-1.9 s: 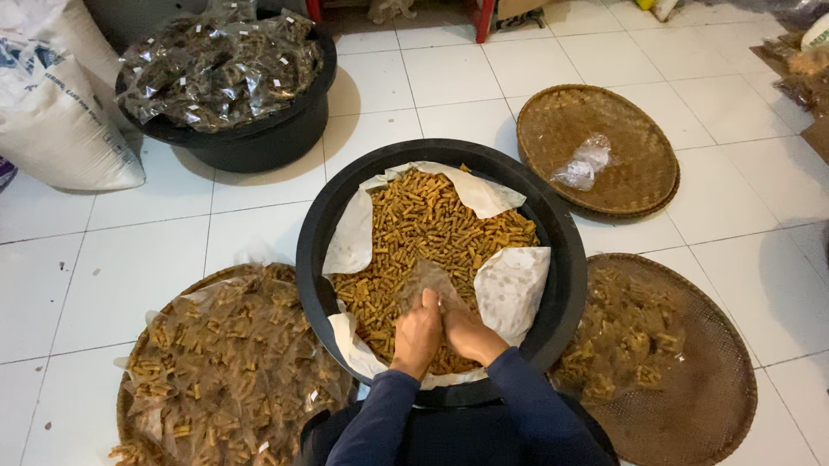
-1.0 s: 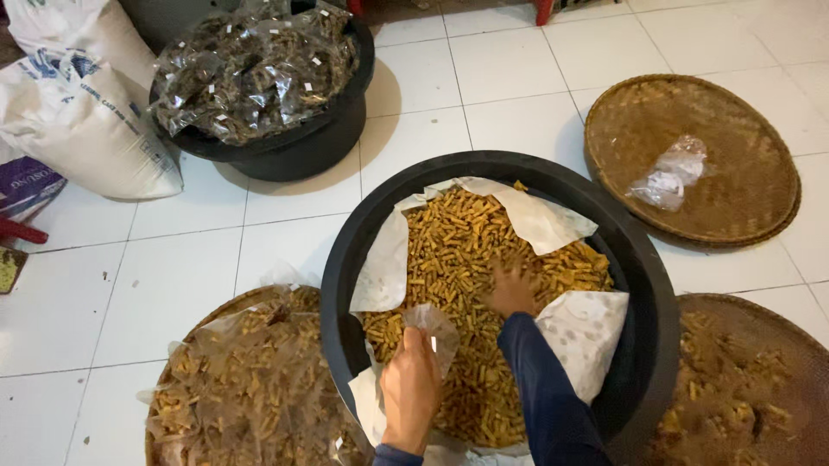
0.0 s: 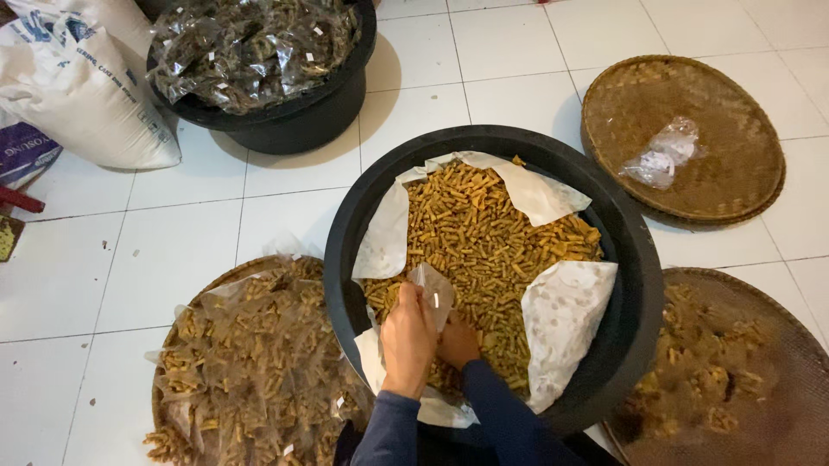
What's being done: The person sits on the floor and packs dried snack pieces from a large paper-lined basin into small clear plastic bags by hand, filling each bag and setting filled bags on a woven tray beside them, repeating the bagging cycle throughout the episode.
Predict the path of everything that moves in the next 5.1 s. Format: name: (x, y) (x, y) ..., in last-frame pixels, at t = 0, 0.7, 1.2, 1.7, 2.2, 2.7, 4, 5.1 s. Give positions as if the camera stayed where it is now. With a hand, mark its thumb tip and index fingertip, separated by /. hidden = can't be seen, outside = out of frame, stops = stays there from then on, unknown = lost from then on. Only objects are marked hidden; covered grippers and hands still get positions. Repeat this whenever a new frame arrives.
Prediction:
small clear plastic bag: (431, 293) (455, 273) (463, 277) (455, 283) (430, 292) (433, 294) (471, 273) (472, 288)
left hand: (424, 297)/(418, 296) (445, 274)/(438, 271) (444, 271)/(438, 269) (432, 277)/(425, 273) (404, 286)/(398, 288) (409, 288)/(405, 277) (456, 269)/(456, 248) (458, 272)/(459, 249)
right hand: (426, 336)/(429, 319) (509, 237)/(491, 231) (494, 245)/(476, 246) (516, 233)/(502, 241) (412, 336)/(435, 300) (414, 350)/(415, 332) (494, 252)/(484, 257) (470, 304)/(475, 291)

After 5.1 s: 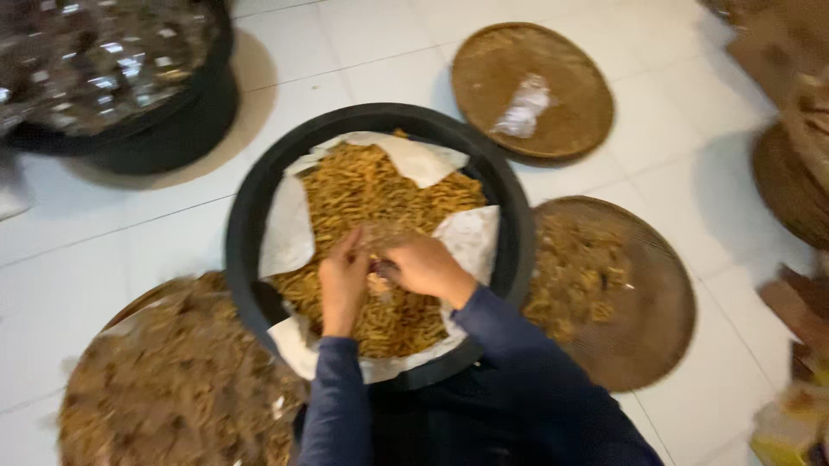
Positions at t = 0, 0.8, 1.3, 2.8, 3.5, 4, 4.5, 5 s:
small clear plastic bag: (380, 256) (642, 314) hidden hidden hidden hidden hidden hidden
small clear plastic bag: hidden hidden hidden (539, 314) (385, 222) (337, 250) (366, 270) (369, 281)
left hand: (364, 245)/(360, 225) (326, 256)/(322, 239) (323, 262)/(319, 244) (380, 274)/(379, 263) (355, 249)/(366, 238) (351, 254)/(343, 269) (379, 274)/(364, 274) (365, 268)/(363, 278)
right hand: (379, 270)/(381, 258) (633, 323)/(643, 324) (535, 338)/(540, 331) (559, 341)/(546, 338) (407, 222)/(397, 218) (385, 247)/(390, 259) (379, 267)/(372, 261) (396, 269)/(380, 255)

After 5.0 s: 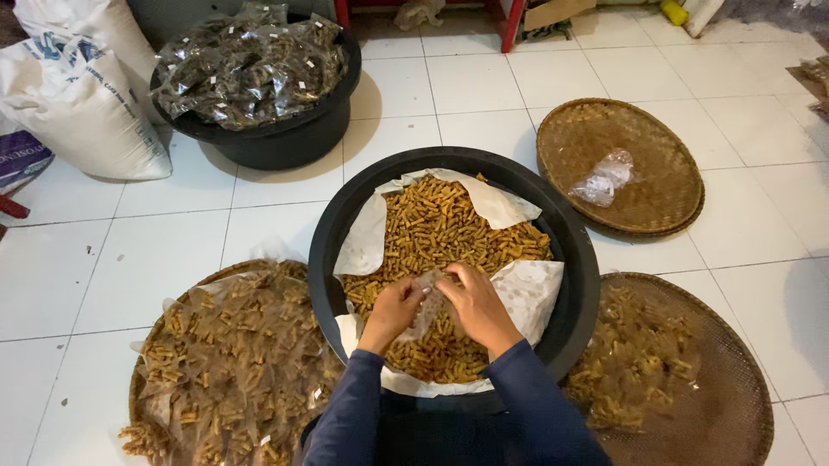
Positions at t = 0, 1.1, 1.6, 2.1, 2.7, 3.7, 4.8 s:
small clear plastic bag: (425, 303) (436, 280) (387, 278) (389, 286) (394, 286) (424, 281) (396, 291)
left hand: (424, 291)/(419, 300) (429, 295)/(431, 286) (378, 277)/(377, 268) (379, 287)/(378, 277) (381, 285)/(381, 265) (414, 286)/(419, 268) (376, 286)/(381, 264)
right hand: (454, 298)/(442, 281) (446, 305)/(444, 298) (431, 251)/(431, 244) (395, 335)/(410, 302) (386, 363)/(386, 332) (459, 250)/(454, 245) (392, 344)/(412, 315)

